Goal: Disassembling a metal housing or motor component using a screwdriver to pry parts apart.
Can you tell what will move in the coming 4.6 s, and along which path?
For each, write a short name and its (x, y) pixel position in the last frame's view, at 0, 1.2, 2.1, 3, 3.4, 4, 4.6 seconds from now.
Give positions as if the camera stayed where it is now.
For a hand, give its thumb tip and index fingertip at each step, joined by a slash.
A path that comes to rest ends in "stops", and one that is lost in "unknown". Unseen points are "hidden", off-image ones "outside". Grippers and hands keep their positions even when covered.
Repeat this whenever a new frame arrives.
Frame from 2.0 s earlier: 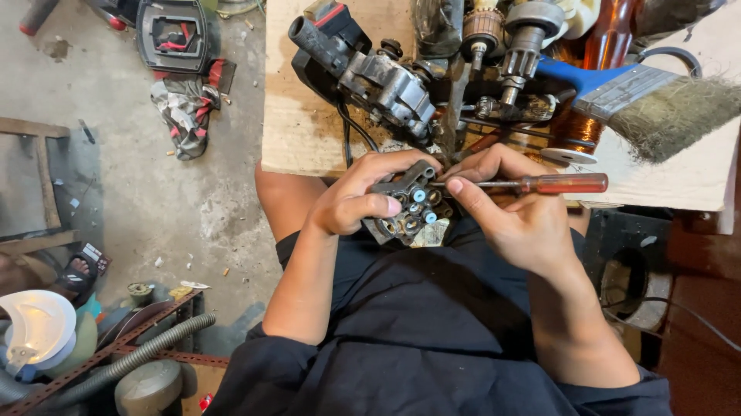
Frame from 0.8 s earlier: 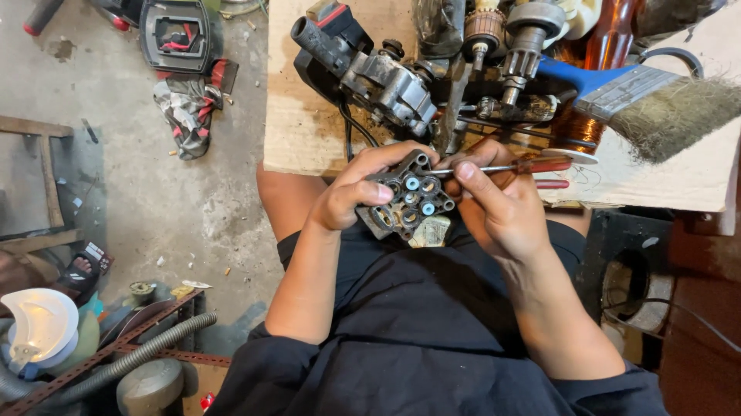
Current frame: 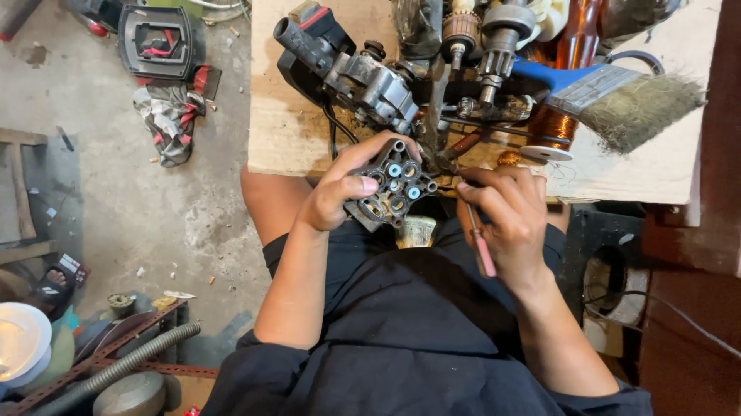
red-handled screwdriver: (476, 231) (474, 233) (505, 201) (509, 207) (501, 220) (496, 230) (490, 229)
left hand: (372, 192)/(420, 151) (381, 204)/(434, 156) (366, 211)/(429, 166) (376, 210)/(434, 157) (368, 212)/(428, 162) (392, 207)/(438, 150) (378, 207)/(423, 160)
right hand: (461, 183)/(457, 192) (427, 186)/(438, 191) (438, 183)/(455, 189) (435, 193)/(455, 195) (429, 194)/(445, 197) (436, 182)/(445, 189) (427, 185)/(439, 191)

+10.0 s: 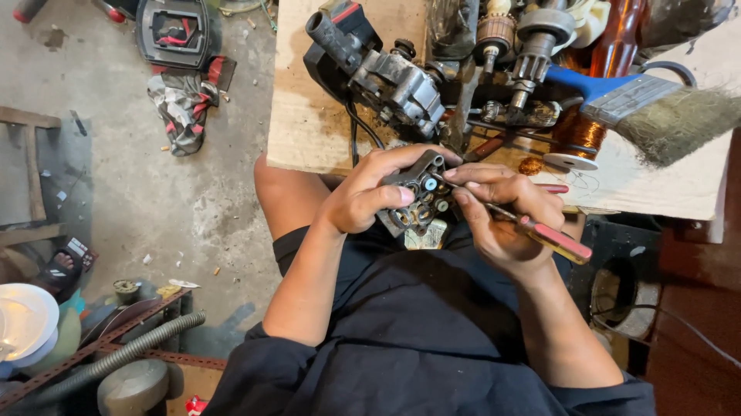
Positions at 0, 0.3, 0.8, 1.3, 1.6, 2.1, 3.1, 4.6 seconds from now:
red-handled screwdriver: (520, 221) (522, 220) (525, 220) (528, 221) (526, 220) (525, 219) (529, 226) (511, 240)
right hand: (452, 187)/(467, 189) (454, 188)/(468, 190) (462, 184)/(472, 187) (464, 183)/(476, 190) (461, 183)/(473, 189) (462, 183)/(473, 190) (458, 196)/(475, 199) (447, 202)/(466, 209)

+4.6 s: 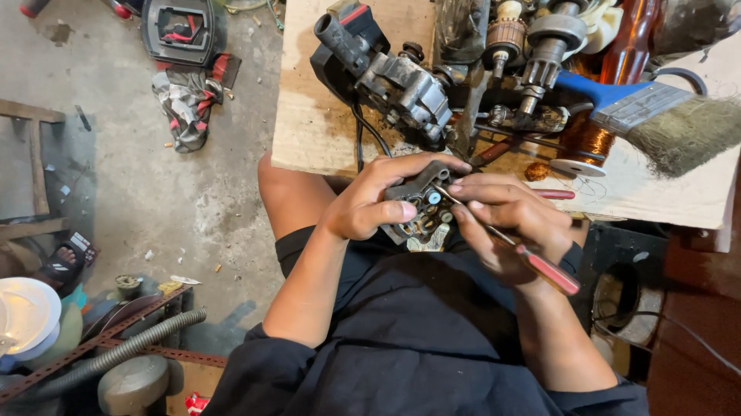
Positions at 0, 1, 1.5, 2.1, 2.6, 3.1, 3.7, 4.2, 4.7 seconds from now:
dark metal pump housing with blue valves: (421, 206) (426, 199) (429, 196) stops
red-handled screwdriver: (516, 246) (529, 223) (543, 230) (545, 215) (539, 223) (535, 231) stops
left hand: (401, 221)/(457, 169) (414, 210)/(462, 159) (414, 198)/(461, 158) (425, 206)/(462, 158) (422, 203)/(460, 158) stops
right hand: (451, 205)/(470, 213) (462, 193)/(476, 205) (478, 197)/(493, 213) (477, 192)/(495, 207) (470, 195)/(488, 210) (468, 199)/(482, 215) (470, 194)/(486, 210) (470, 187)/(487, 204) (465, 193)/(483, 210)

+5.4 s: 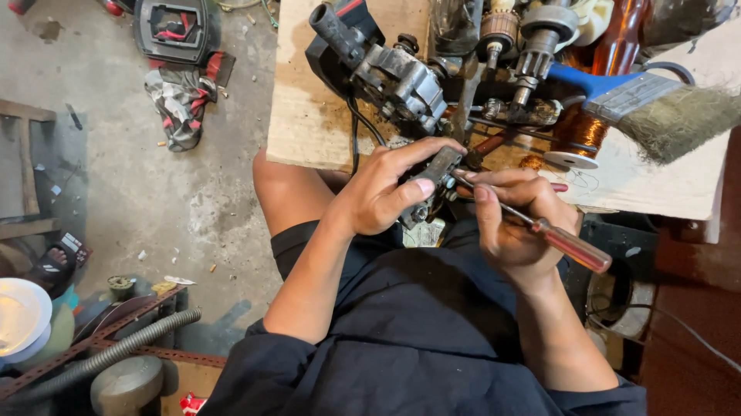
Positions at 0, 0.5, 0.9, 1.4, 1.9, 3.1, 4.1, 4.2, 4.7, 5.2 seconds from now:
dark metal pump housing with blue valves: (431, 184) (430, 183) (430, 184) (432, 185) (426, 183) (416, 177) (409, 176) (407, 174) (435, 163) (444, 167)
red-handled screwdriver: (535, 224) (536, 219) (535, 216) (528, 210) (492, 223) (487, 258) (565, 216) (568, 213) (594, 214) (587, 209)
left hand: (421, 186)/(458, 148) (422, 186)/(457, 147) (422, 186)/(459, 147) (426, 188)/(457, 151) (418, 174)/(446, 140) (447, 228)/(429, 151) (437, 222)/(380, 147) (438, 215)/(397, 131) (437, 202)/(475, 143) (459, 208)/(464, 137)
right hand: (477, 179)/(493, 199) (474, 179)/(494, 200) (471, 175)/(488, 195) (465, 174)/(480, 192) (450, 174)/(457, 188) (437, 210)/(451, 205) (503, 209)/(505, 198) (507, 205)/(508, 194) (536, 203)/(535, 192) (533, 198)/(534, 183)

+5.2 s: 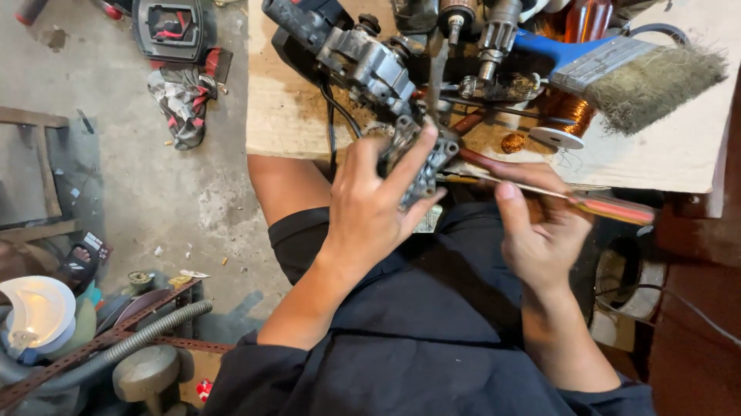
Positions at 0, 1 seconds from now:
dark metal pump housing with blue valves: (417, 159) (400, 160)
left hand: (437, 200)/(432, 126) (346, 148)/(401, 109)

